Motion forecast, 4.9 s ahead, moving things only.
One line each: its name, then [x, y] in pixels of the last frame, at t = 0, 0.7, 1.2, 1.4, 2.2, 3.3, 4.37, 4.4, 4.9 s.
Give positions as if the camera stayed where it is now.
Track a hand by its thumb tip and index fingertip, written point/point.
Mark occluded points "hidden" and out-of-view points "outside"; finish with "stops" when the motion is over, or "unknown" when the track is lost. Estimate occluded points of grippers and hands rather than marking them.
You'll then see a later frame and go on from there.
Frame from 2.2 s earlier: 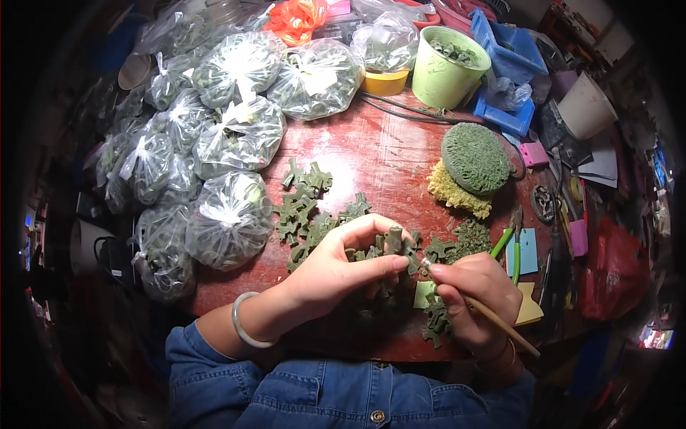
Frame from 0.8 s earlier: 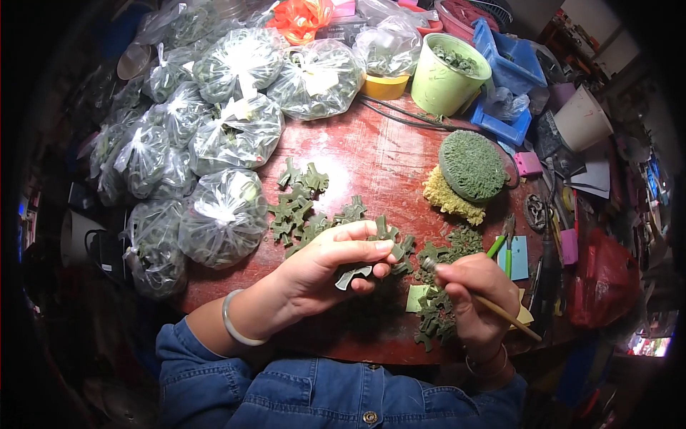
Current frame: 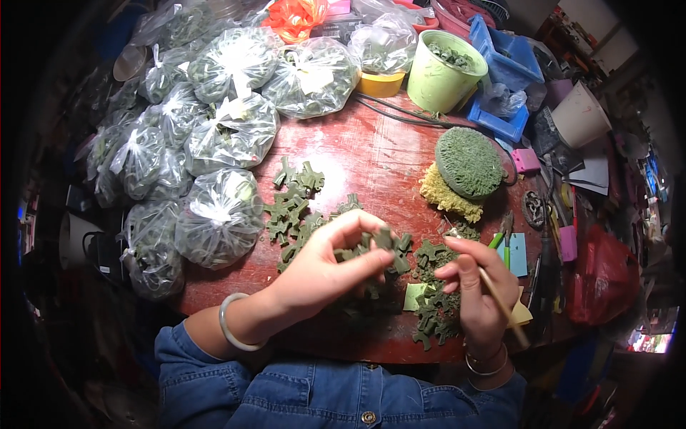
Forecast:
wooden-handled craft knife: [489, 285] [464, 283] [450, 292] [451, 257] [496, 276] [445, 318] [482, 281] [482, 278] hidden
dark green branched plastic piece: [385, 243] [416, 262] [409, 262] [401, 258] [401, 262] [388, 251] [402, 254] [402, 255] [395, 244]
left hand: [387, 261]/[388, 242] [397, 275]/[402, 251] [401, 275]/[403, 254] [399, 272]/[401, 252] [394, 271]/[401, 257] [393, 259]/[398, 242] [396, 262]/[405, 240] [395, 262]/[404, 241] [381, 231]/[392, 231]
right hand: [447, 263]/[444, 245] [421, 279]/[441, 264] [412, 285]/[433, 273] [420, 300]/[435, 270] [454, 260]/[454, 248] [420, 295]/[423, 270] [456, 270]/[444, 259] [458, 268]/[446, 257] [453, 251]/[451, 231]

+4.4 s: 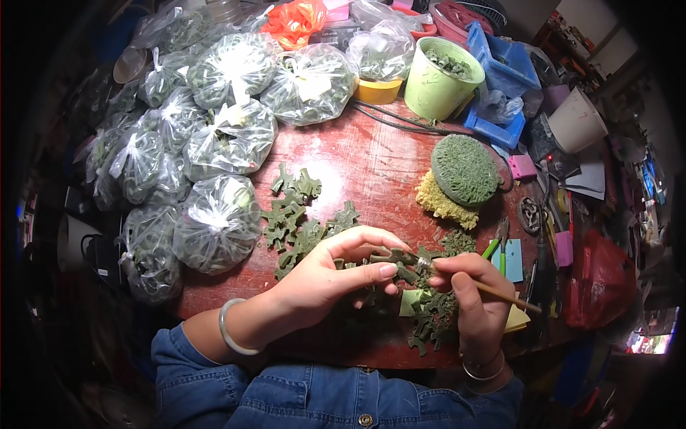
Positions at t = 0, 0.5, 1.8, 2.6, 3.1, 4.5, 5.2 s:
wooden-handled craft knife: [477, 284] hidden [475, 281] [477, 298] [464, 312] [445, 326] [440, 329]
dark green branched plastic piece: [398, 262] [391, 251] [396, 269] [400, 274] [399, 288] [397, 276] [395, 275]
handful of dark green plastic pieces: [354, 265] [356, 270] [361, 271] [365, 276] [365, 287] [367, 280] [366, 278]
left hand: [391, 269]/[400, 248] [377, 239]/[388, 238] [396, 289]/[398, 270] [394, 286]/[395, 269] [395, 298]/[397, 281] [388, 289]/[399, 271] [388, 285]/[396, 265]
right hand: [454, 275]/[441, 264] [449, 257]/[447, 238] [472, 277]/[453, 243] [434, 287]/[432, 275] [421, 299]/[415, 287] [407, 305]/[406, 286] [403, 307]/[404, 289]

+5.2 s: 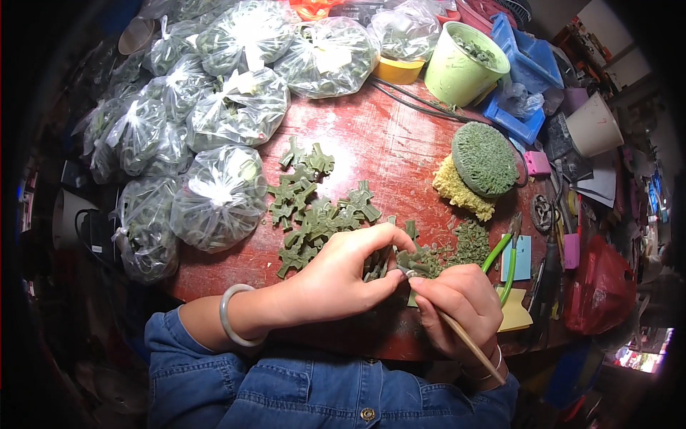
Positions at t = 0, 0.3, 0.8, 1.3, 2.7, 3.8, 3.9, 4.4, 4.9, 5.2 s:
wooden-handled craft knife: [452, 324] [462, 318] [489, 300] [520, 278] [492, 303] [502, 299] [494, 305] [499, 295] [500, 292] [507, 287]
dark green branched plastic piece: [407, 263] [412, 265] [416, 273] [421, 261] [413, 267] [406, 227] [408, 226] [407, 227] [412, 240] [414, 244]
handful of dark green plastic pieces: [377, 264] [374, 264] [375, 261] [373, 250] [369, 261] [365, 266] [365, 265] [362, 264] [369, 274] [369, 278]
left hand: [400, 273]/[410, 252] [402, 269]/[409, 247] [408, 276]/[417, 258] [411, 270]/[417, 245] [407, 264]/[406, 270] [394, 234]/[399, 234] [393, 233]/[398, 233] [393, 236]/[400, 233] [399, 248]/[402, 241] [403, 253]/[405, 246]
right hand: [415, 297]/[419, 279] [422, 292]/[431, 273] [441, 287]/[445, 274] [470, 263]/[471, 252] [444, 289]/[441, 283] [469, 282]/[469, 264] [467, 287]/[465, 269] [475, 277]/[471, 263] [467, 276]/[464, 260] [472, 271]/[470, 258]

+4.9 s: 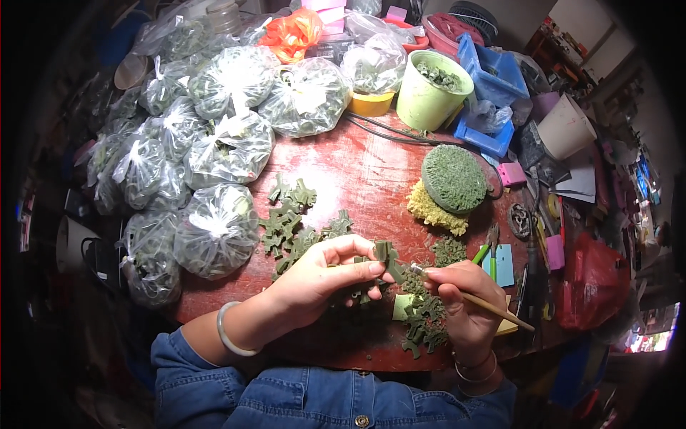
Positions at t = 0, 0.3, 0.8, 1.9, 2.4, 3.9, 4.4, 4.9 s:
wooden-handled craft knife: [472, 297] [479, 291] [478, 296] [454, 285] [458, 290] [470, 302] [467, 306] [496, 281]
dark green branched plastic piece: [388, 258] [389, 262] [389, 266] [403, 278] [391, 262] [391, 274] [393, 271] [389, 261]
handful of dark green plastic pieces: [352, 292] [352, 295] [350, 274] [352, 271] [350, 266] [352, 278] [352, 277] [349, 268]
left hand: [376, 266]/[379, 260] [380, 271]/[382, 265] [380, 278]/[383, 267] [386, 278]/[394, 267] [384, 277]/[384, 259] [376, 280]/[385, 267] [374, 278]/[384, 264] [382, 276]/[384, 257]
right hand: [438, 285]/[435, 271] [443, 281]/[441, 270] [440, 281]/[441, 270] [422, 281]/[424, 265] [473, 285]/[441, 253] [428, 301]/[426, 287] [428, 301]/[426, 284] [462, 274]/[455, 259]

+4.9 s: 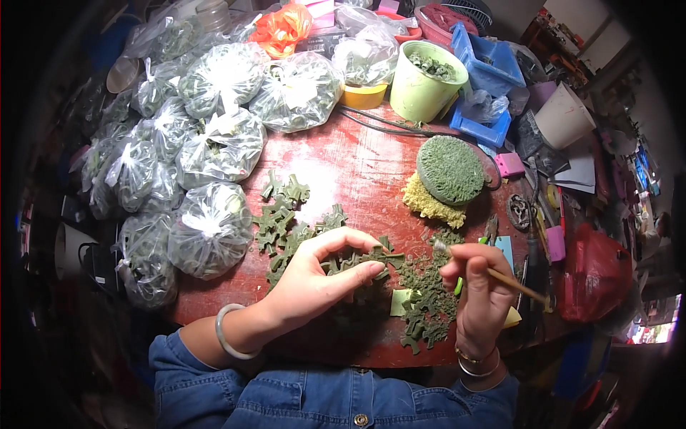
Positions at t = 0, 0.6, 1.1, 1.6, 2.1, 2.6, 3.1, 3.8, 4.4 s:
wooden-handled craft knife: [494, 273] [449, 287] [437, 294] [432, 287] [456, 285] [458, 282] [465, 279] [478, 274] [471, 284]
dark green branched plastic piece: [384, 255] [391, 251] [379, 264] [376, 271] [385, 285] [389, 282] [397, 287] [373, 264] [385, 286]
handful of dark green plastic pieces: [343, 263] [337, 278] [335, 266] [334, 276] [344, 286] [341, 281] [340, 276] [339, 269] [349, 285]
left hand: [377, 270]/[379, 251] [357, 256]/[371, 243] [369, 274]/[377, 259] [368, 282]/[374, 270] [377, 293]/[385, 283] [376, 290]/[385, 284] [377, 291]/[383, 283] [371, 275]/[377, 262] [376, 292]/[384, 285]
right hand: [459, 266]/[451, 252] [424, 268]/[428, 254] [408, 276]/[407, 266] [409, 284]/[408, 266] [430, 289]/[413, 277] [430, 285]/[424, 291] [444, 283]/[432, 290] [455, 267]/[438, 274] [447, 286]/[432, 285]

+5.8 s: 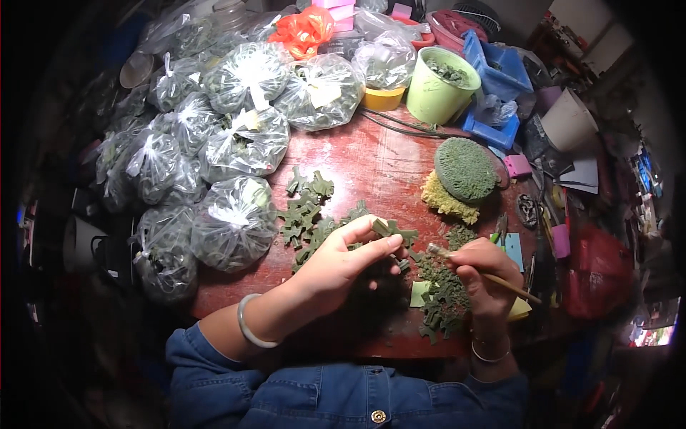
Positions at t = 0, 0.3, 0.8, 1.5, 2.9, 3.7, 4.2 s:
wooden-handled craft knife: [483, 275] [481, 281] [471, 288] [471, 278] [453, 296] [482, 268] [431, 261]
dark green branched plastic piece: [394, 233] [397, 235] [401, 252] [401, 252] [396, 229] hidden hidden
left hand: [398, 240]/[399, 242] [398, 243]/[399, 246] [408, 265]/[407, 261] [410, 266]/[408, 265] [388, 227]/[397, 234] [53, 208]/[54, 209] [41, 155]/[44, 151]
right hand: [463, 264]/[464, 252] [461, 264]/[460, 255] [444, 273]/[448, 259] [450, 268]/[450, 257] [433, 291]/[430, 271] [465, 255]/[453, 254] [414, 265]/[413, 236]

